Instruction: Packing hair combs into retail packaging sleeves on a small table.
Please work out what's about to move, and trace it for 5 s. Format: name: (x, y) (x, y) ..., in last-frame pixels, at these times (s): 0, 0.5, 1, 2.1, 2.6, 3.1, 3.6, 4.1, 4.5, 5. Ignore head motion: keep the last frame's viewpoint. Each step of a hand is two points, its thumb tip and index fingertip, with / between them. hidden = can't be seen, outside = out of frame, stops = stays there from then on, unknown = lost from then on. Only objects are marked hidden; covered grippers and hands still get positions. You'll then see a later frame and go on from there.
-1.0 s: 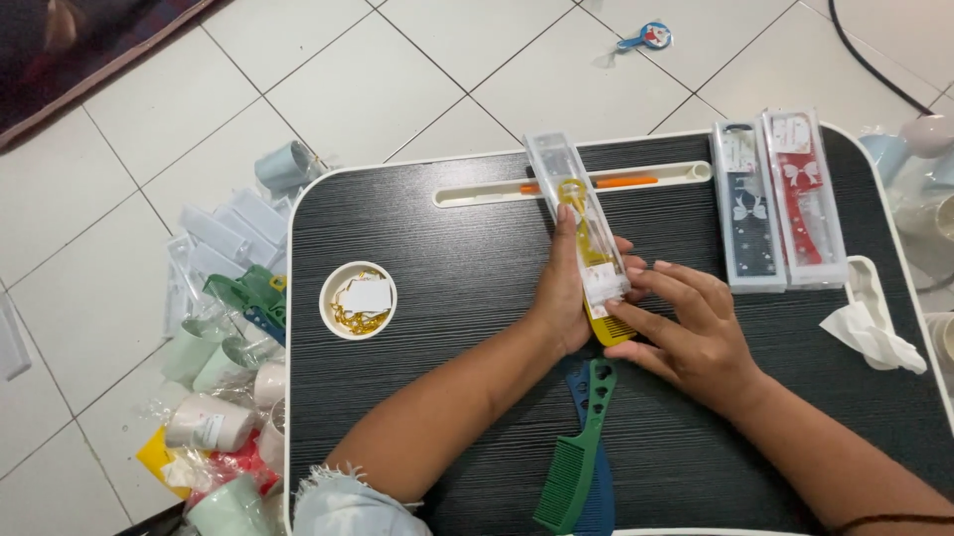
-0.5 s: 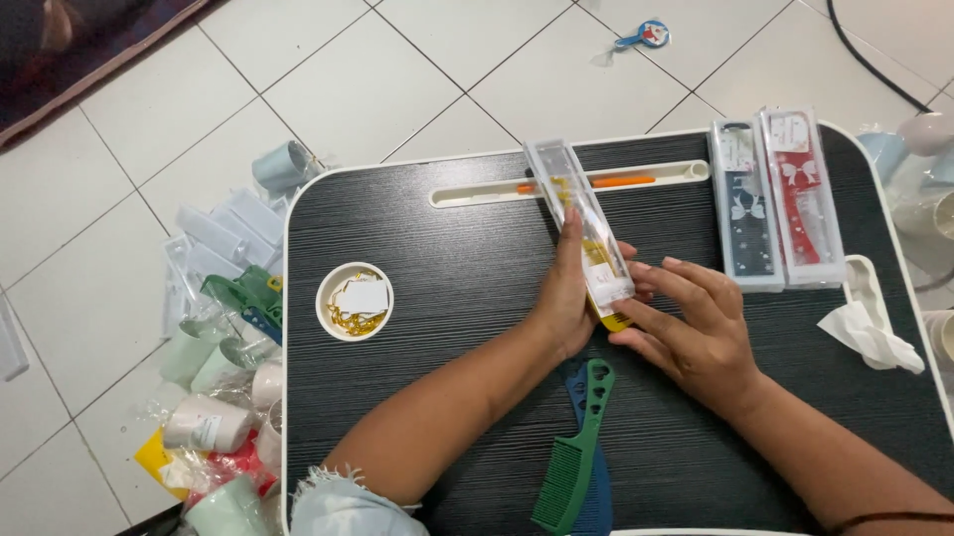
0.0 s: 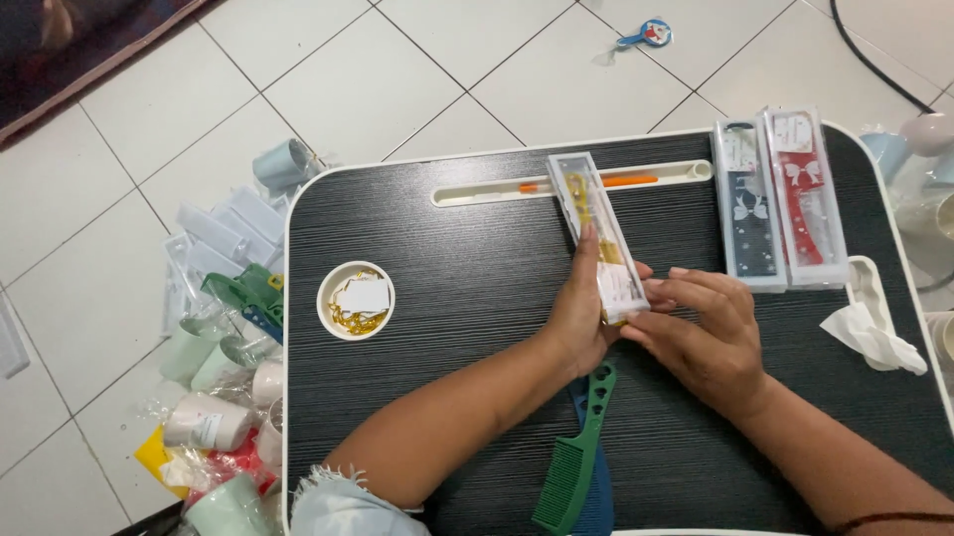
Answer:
clear plastic packaging sleeve: (596, 237) (592, 231) (605, 248) (620, 250) (649, 298) (692, 316) (682, 324) (654, 363) (665, 377) (662, 379)
yellow comb with tag: (599, 246) (596, 241) (608, 254) (622, 254) (652, 280) (693, 317) (687, 320) (657, 363) (667, 376) (665, 374)
green comb: (580, 448) (580, 448) (580, 448) (580, 448) (580, 448) (586, 463) (587, 461) (584, 467) (594, 468) (592, 466)
left hand: (581, 226)/(650, 270) (586, 227)/(647, 265) (603, 227)/(645, 261) (623, 236)/(658, 269) (706, 325)/(717, 287) (691, 324)/(699, 274) (695, 332)/(696, 281) (694, 331)/(692, 294) (698, 329)/(688, 312) (692, 323)/(697, 308)
right hand: (630, 331)/(636, 319) (626, 320)/(634, 292) (650, 325)/(659, 288) (651, 333)/(658, 288) (740, 295)/(769, 268) (768, 313)/(790, 300) (746, 328)/(757, 306) (708, 332)/(710, 304) (716, 328)/(727, 307) (708, 326)/(720, 295)

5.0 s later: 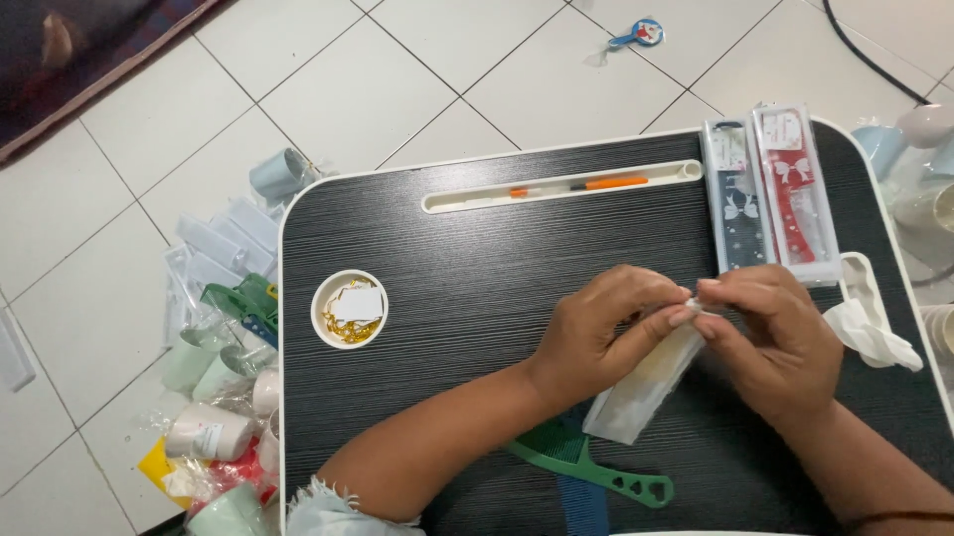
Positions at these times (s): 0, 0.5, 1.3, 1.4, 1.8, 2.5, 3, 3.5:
clear plastic packaging sleeve: (648, 374) (632, 374) (628, 354) (631, 361) (623, 374) (860, 153) (801, 187) (801, 187)
yellow comb with tag: (651, 369) (636, 370) (629, 351) (634, 356) (626, 371) (864, 157) (801, 196) (801, 196)
left hand: (680, 318)/(685, 303) (667, 301)/(677, 283) (651, 276)/(659, 263) (658, 285)/(669, 268) (669, 297)/(674, 281) (608, 238)/(622, 224) (612, 238)/(624, 226) (531, 186)/(546, 170)
right hand: (699, 321)/(710, 290) (688, 321)/(692, 304) (683, 314)/(706, 294) (695, 296)/(710, 270) (663, 312)/(677, 266) (870, 214)/(884, 195) (756, 278)/(765, 269) (591, 455)/(561, 413)

